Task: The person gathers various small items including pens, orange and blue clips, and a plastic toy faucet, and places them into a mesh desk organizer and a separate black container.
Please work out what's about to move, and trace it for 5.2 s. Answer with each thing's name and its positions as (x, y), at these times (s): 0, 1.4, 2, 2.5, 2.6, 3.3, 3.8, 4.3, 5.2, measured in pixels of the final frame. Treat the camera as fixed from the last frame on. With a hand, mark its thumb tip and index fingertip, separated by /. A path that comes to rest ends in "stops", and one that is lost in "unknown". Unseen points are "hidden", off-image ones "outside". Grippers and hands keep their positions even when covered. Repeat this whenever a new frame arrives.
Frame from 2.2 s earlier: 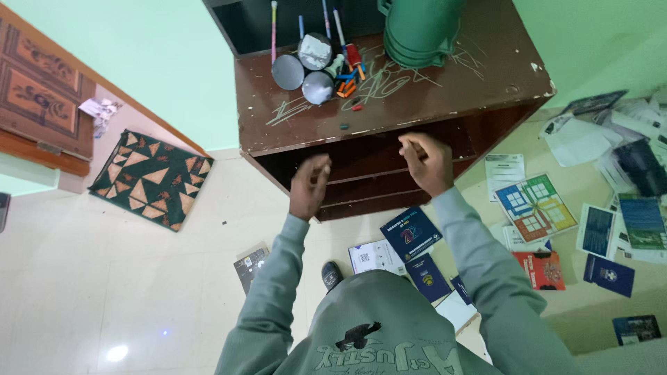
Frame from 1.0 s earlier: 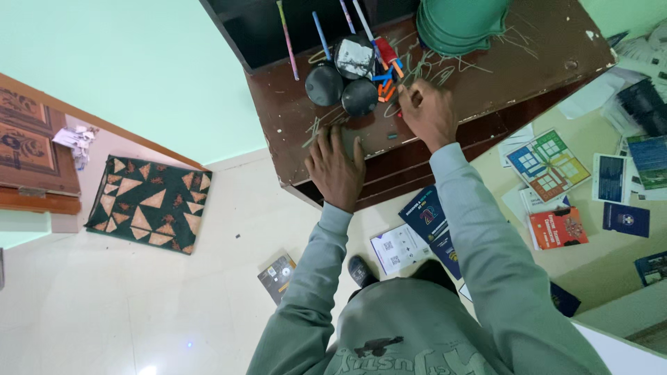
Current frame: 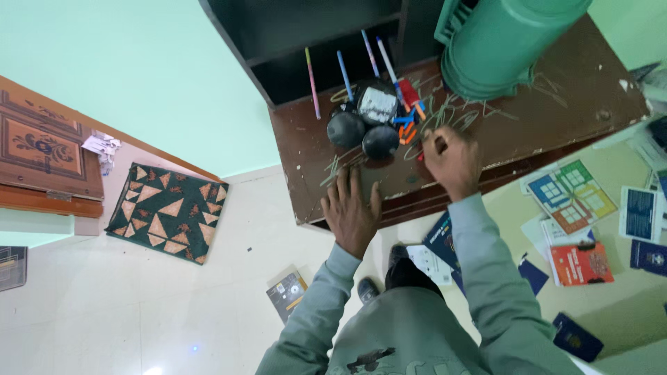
black mesh desk organizer: (367, 120) (383, 122) (392, 129) (369, 120) (353, 122) (338, 126) (366, 121) (376, 121) (369, 133)
small white chess piece: hidden hidden hidden hidden hidden hidden (278, 129) (253, 111) hidden
left hand: (376, 187)/(354, 167) (352, 185)/(343, 152) (355, 191)/(352, 167) (335, 155)/(310, 132) (330, 151)/(303, 131) (314, 159)/(290, 128) (316, 158)/(297, 128) (346, 155)/(325, 132) (274, 152)/(284, 144)
right hand: (427, 133)/(435, 144) (380, 155)/(417, 120) (380, 163)/(421, 126) (369, 152)/(400, 121) (362, 156)/(388, 123) (357, 175)/(365, 146) (371, 168)/(382, 136) (375, 172)/(384, 148) (377, 175)/(385, 157)

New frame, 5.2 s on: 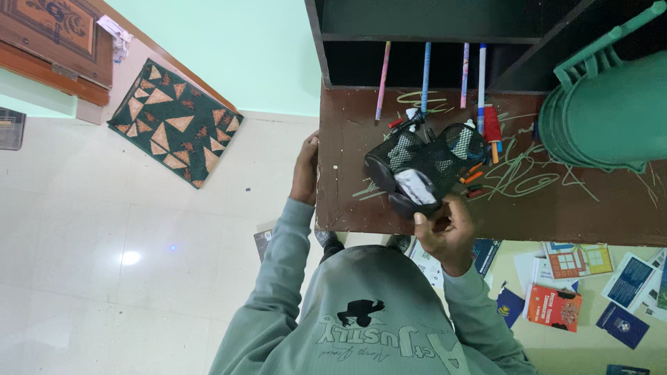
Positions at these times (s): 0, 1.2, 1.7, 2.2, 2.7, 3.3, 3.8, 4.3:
black mesh desk organizer: (422, 167) (459, 150) (447, 152) (403, 169) (367, 168) (362, 158) (356, 153) (357, 150)
left hand: (313, 141)/(325, 134) (425, 236)/(411, 176) (396, 198)/(382, 163) (398, 217)/(371, 164) (378, 207)/(352, 175) (378, 199)/(328, 160) (348, 190)/(307, 173) (360, 215)/(358, 212)
right hand: (414, 214)/(429, 197) (467, 192)/(452, 173) (449, 189)/(458, 168) (408, 204)/(422, 188) (425, 205)/(430, 197) (427, 201)/(430, 194) (448, 195)/(452, 191) (425, 205)/(434, 186)

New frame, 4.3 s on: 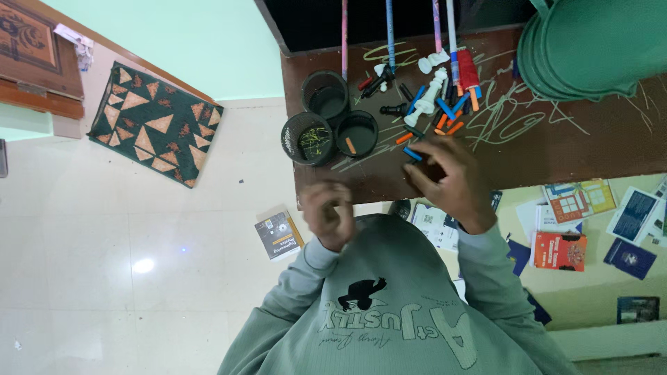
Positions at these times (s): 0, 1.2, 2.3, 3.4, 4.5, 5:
blue crayon: (413, 154) (411, 149) (412, 147) (368, 172) (381, 164) (380, 161)
orange crayon: (404, 138) (404, 138) (404, 138) (404, 138) (384, 159) (384, 156)
left hand: (343, 190)/(339, 188) (397, 173)/(399, 159) (378, 162)/(391, 139) (356, 159)/(380, 150) (369, 151)/(388, 142) (366, 148)/(391, 138)
right hand: (409, 169)/(415, 147) (419, 156)/(420, 146) (420, 152)/(417, 136) (418, 136)/(422, 123) (439, 126)/(444, 122) (411, 137)/(423, 131)

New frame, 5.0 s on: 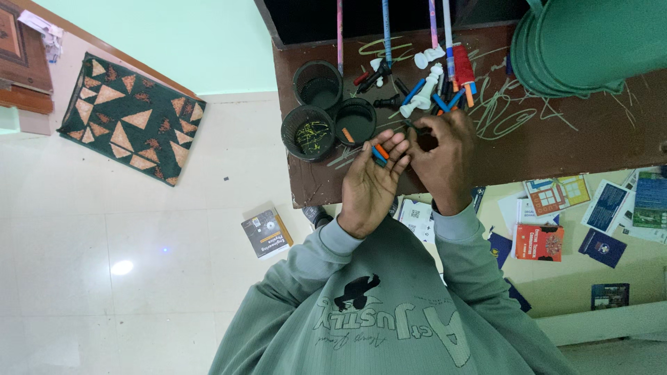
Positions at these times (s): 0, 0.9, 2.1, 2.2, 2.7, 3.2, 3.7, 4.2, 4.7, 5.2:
blue crayon: (378, 157) (374, 152) (394, 136) (395, 131) (412, 144) (392, 141) (394, 142) (393, 136) (395, 138) hidden
orange crayon: (382, 152) (381, 149) (398, 127) (406, 132) (418, 134) (409, 134) (401, 134) (400, 132) (404, 133) hidden
red crayon: hidden (430, 168) (431, 149) (429, 148) (424, 133) (396, 130) (401, 132) hidden hidden hidden
dark green crayon: (409, 124) (388, 162) (404, 140) (411, 141) (421, 147) (412, 148) (404, 149) (409, 152) stops
left hand: (364, 144)/(389, 134) (374, 150)/(389, 135) (385, 124)/(406, 113) (395, 126)/(414, 114) (407, 130)/(428, 120) (386, 127)/(408, 121) (386, 126)/(409, 118) (402, 133)/(416, 119) (410, 138)/(417, 121) (405, 133)/(415, 122)
right hand: (409, 132)/(421, 126) (451, 132)/(455, 123) (431, 158)/(443, 142) (434, 157)/(444, 139) (449, 139)/(458, 133) (464, 125)/(469, 119) (446, 137)/(454, 132) (432, 134)/(438, 128) (437, 136)/(440, 133) (508, 152)/(509, 148)

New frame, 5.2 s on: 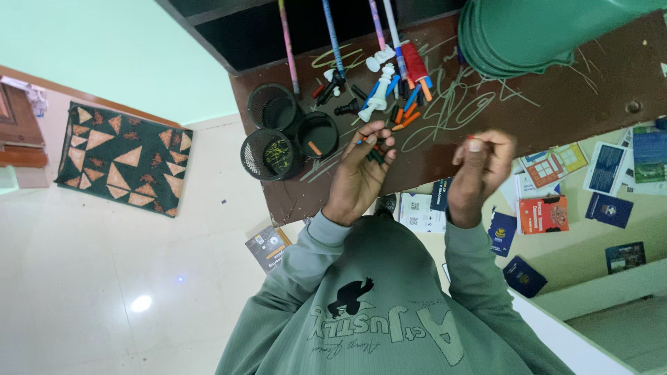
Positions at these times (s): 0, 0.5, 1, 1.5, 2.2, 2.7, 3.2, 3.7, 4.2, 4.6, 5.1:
red thread spool: (414, 61) (437, 73) (440, 73) stops
light orange crayon: (426, 90) (426, 90) (426, 90) (426, 90) (464, 90) (480, 83) (477, 92) (445, 107) (372, 141) stops
left hand: (370, 138)/(380, 125) (373, 140)/(384, 127) (369, 139)/(380, 126) (369, 140)/(379, 126) (370, 140)/(381, 126) (369, 139)/(380, 125) (370, 140)/(380, 126) (374, 140)/(387, 127) (348, 130)/(382, 125) (354, 130)/(382, 124) (354, 130)/(382, 125)
right hand: (474, 143)/(477, 139) (593, 124)/(584, 130) (529, 111)/(537, 103) (460, 95)/(466, 89) (459, 101)/(485, 90) (480, 89)/(513, 81) (491, 88)/(517, 80) (461, 98)/(463, 93) (376, 148)/(387, 143) (444, 105)/(444, 95) (478, 80)/(483, 57)

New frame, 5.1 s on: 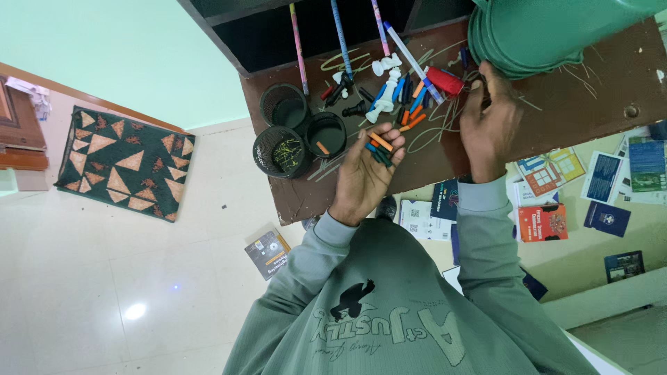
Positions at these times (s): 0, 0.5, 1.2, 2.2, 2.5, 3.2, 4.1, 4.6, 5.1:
blue crayon: hidden hidden hidden (447, 77) (455, 77) (454, 78) (400, 117) (368, 146) (369, 147)
dark purple crayon: (464, 58) (465, 59) (453, 62) (458, 68) (464, 79) (464, 81) (419, 122) (400, 131) (375, 148)
right hand: (480, 84)/(484, 63) (435, 80)/(455, 61) (440, 84)/(453, 72) (455, 84)/(461, 77) (458, 82)/(466, 69) (456, 88)/(466, 80) (410, 126)/(416, 114) (392, 138)/(408, 128) (402, 137)/(401, 139)

